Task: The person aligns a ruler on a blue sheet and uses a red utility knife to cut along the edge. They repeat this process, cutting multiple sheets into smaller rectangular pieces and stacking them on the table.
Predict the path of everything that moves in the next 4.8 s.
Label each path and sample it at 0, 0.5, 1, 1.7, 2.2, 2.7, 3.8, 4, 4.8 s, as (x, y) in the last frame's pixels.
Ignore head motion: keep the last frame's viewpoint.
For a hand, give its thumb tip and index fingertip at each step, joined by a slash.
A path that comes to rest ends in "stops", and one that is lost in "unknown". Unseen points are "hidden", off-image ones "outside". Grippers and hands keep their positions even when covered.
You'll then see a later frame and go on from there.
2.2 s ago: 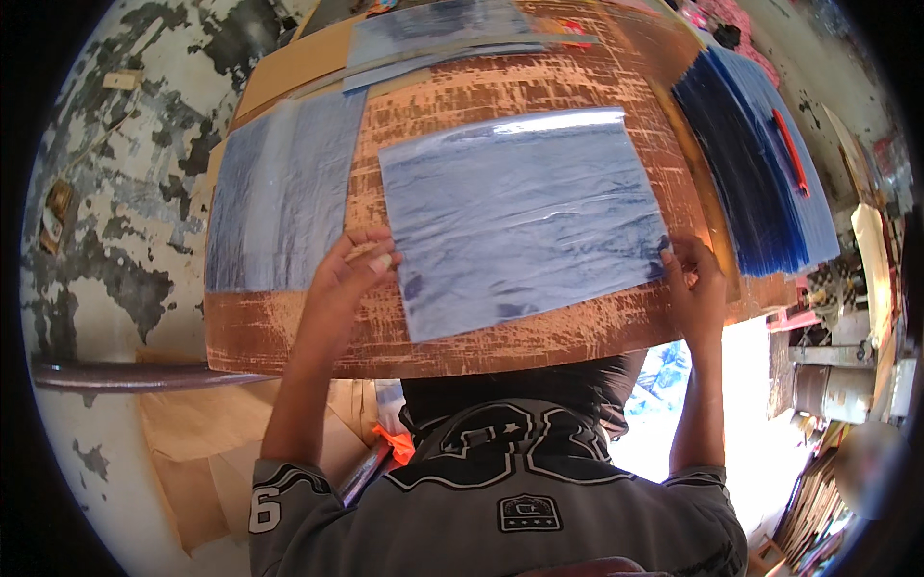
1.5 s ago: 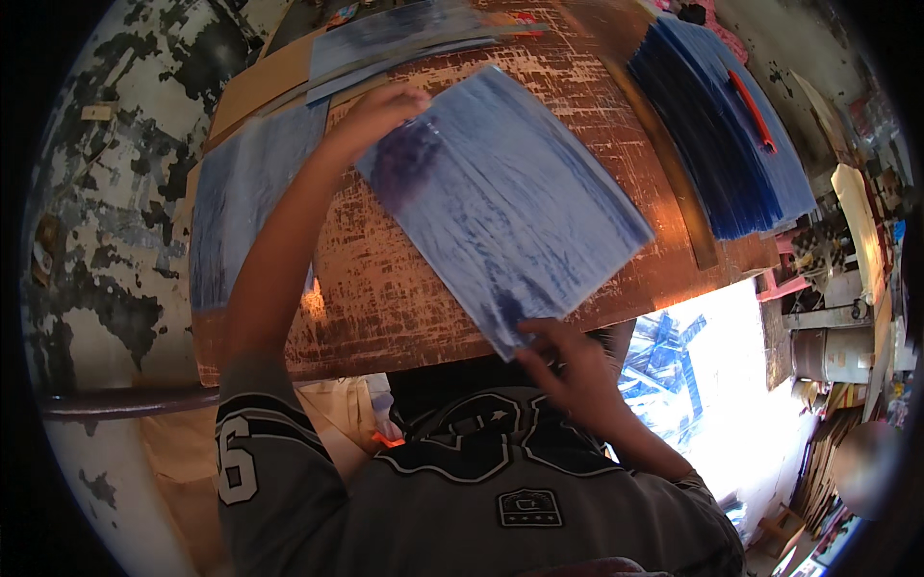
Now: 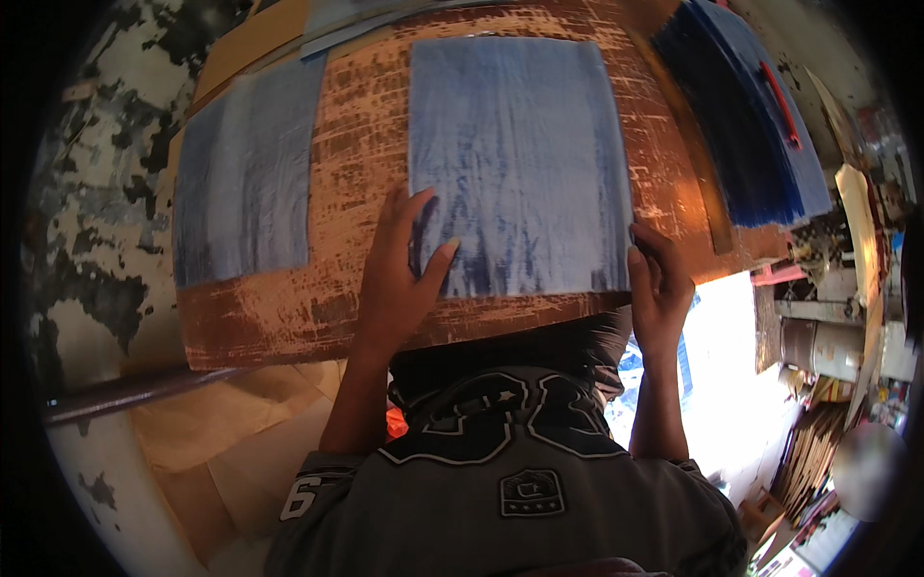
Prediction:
long metal ruler: (361, 14) (361, 14) (361, 14) (368, 16) (382, 14) (377, 51) (400, 269) (398, 271) (351, 279)
left hand: (451, 248)/(430, 194) (449, 257)/(422, 196) (458, 258)/(436, 200) (479, 256)/(458, 202) (479, 261)/(460, 207) (434, 246)/(422, 212) (403, 285)/(387, 253) (402, 285)/(388, 254) (400, 286)/(399, 256)
right hand: (636, 252)/(636, 227) (622, 233)/(629, 195) (639, 167)/(632, 140) outside (548, 6)/outside (603, 119)/(608, 99) (523, 285)/(520, 251) (538, 276)/(540, 246) (573, 269)/(575, 245)

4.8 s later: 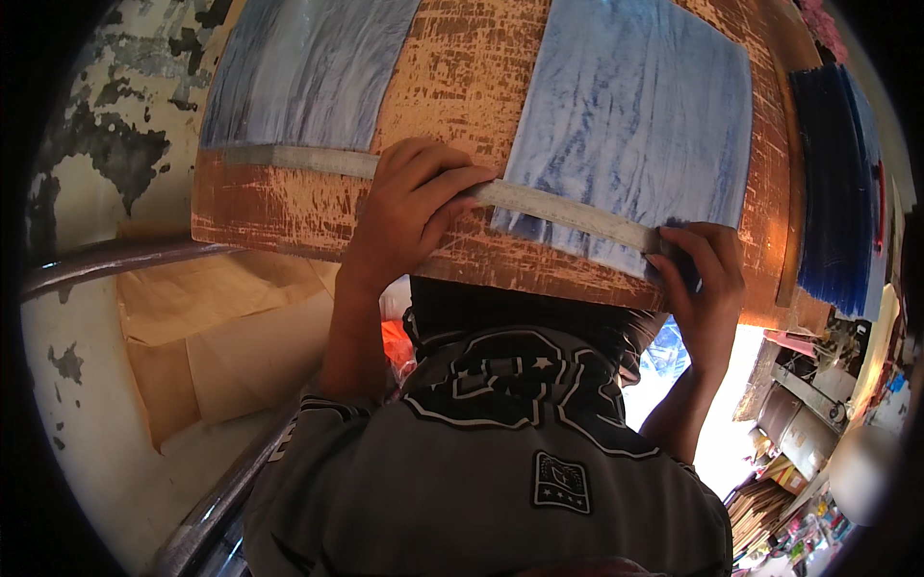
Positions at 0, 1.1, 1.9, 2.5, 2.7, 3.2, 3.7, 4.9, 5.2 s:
long metal ruler: (433, 179) (415, 161) (402, 166) (399, 166) (402, 167) (400, 166) (406, 165) (441, 169) (442, 174)
left hand: (475, 205)/(487, 170) (445, 187)/(460, 156) (419, 186)/(425, 156) (417, 183)/(422, 154) (417, 185)/(423, 155) (414, 184)/(420, 153) (443, 206)/(446, 160) (612, 294)/(636, 256) (609, 298)/(632, 258)
right hand: (659, 259)/(673, 236) (648, 257)/(661, 234) (628, 254)/(637, 226) (626, 251)/(635, 226) (628, 250)/(636, 225) (627, 248)/(635, 223) (629, 247)/(633, 224) (876, 216)/(887, 219) (879, 212)/(891, 205)

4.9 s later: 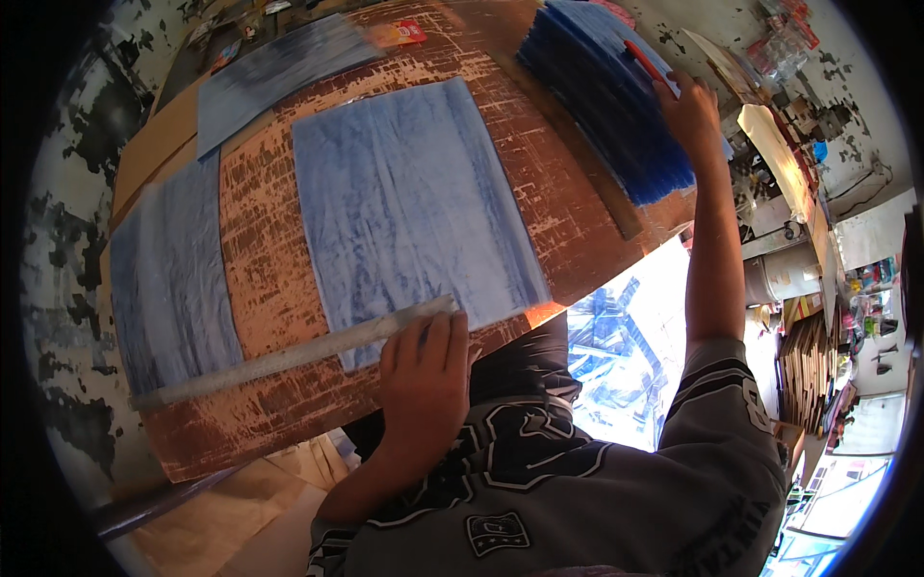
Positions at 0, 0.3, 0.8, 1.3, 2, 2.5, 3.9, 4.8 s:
red utility knife: (648, 66) (647, 67) (703, 86) (545, 197) (504, 234) (496, 288) (474, 355) (477, 370)
left hand: (469, 355)/(459, 318) (469, 359)/(457, 322) (469, 364)/(455, 326) (476, 368)/(459, 323) (481, 369)/(460, 328) (480, 370)/(459, 330) (463, 369)/(452, 334) (457, 364)/(452, 334)
right hand: (659, 82)/(671, 71) (659, 75)/(666, 57) (714, 102)/(707, 94) (608, 239)/(609, 194) (524, 236)/(533, 203) (520, 280)/(519, 261) (489, 365)/(495, 350) (493, 385)/(495, 366)

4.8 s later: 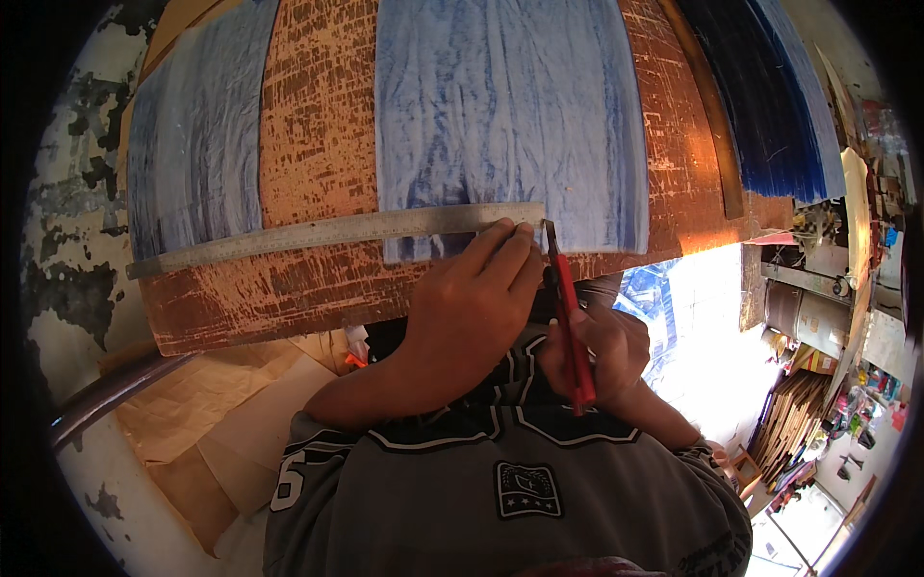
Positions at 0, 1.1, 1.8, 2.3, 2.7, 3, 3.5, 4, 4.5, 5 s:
red utility knife: (569, 317) (614, 289) (600, 303) (619, 304) (611, 292) (605, 297) (585, 311) (581, 318) (613, 301) (653, 275)
right hand: (555, 324)/(574, 308) (602, 283)/(625, 275) (584, 309)/(616, 299) (601, 306)/(625, 296) (599, 288)/(624, 277) (585, 293)/(611, 282) (578, 311)/(592, 300) (575, 320)/(588, 308) (607, 307)/(625, 294) (659, 275)/(673, 259)

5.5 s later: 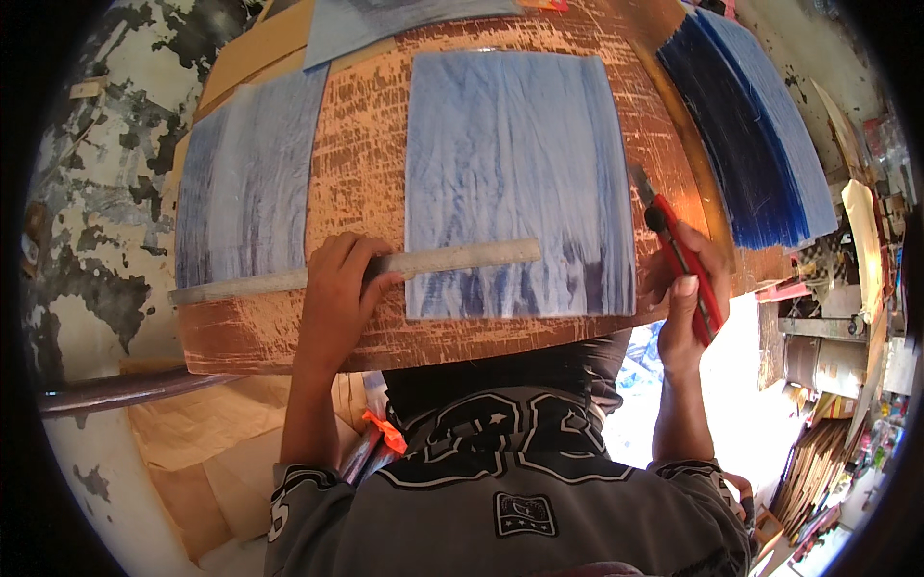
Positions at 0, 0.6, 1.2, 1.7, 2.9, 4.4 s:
long metal ruler: (349, 271) (347, 178) (358, 77) (355, 76) (353, 81) (347, 82)
red utility knife: (683, 257) (632, 64) (562, 52) (552, 66) hidden (548, 67)
left hand: (398, 277)/(383, 249) (407, 171)/(420, 136) (423, 73)/(439, 52) (415, 64)/(431, 48) (409, 61)/(421, 48) (413, 70)/(435, 62)
right hand: (687, 276)/(682, 224) (611, 50)/(602, 38) (542, 52)/(543, 35) (531, 72)/(527, 49) unknown

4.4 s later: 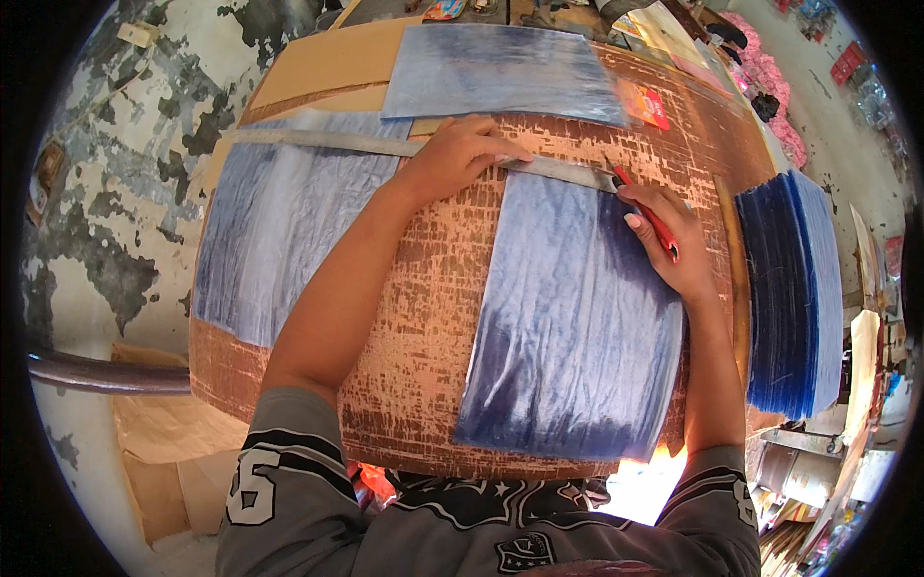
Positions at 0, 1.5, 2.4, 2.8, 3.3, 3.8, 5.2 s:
red utility knife: (645, 209) (668, 223) (672, 221) (658, 228) stops
right hand: (629, 217)/(627, 191) (642, 220)/(649, 208) (645, 220)/(654, 204) (622, 237)/(643, 211) stops

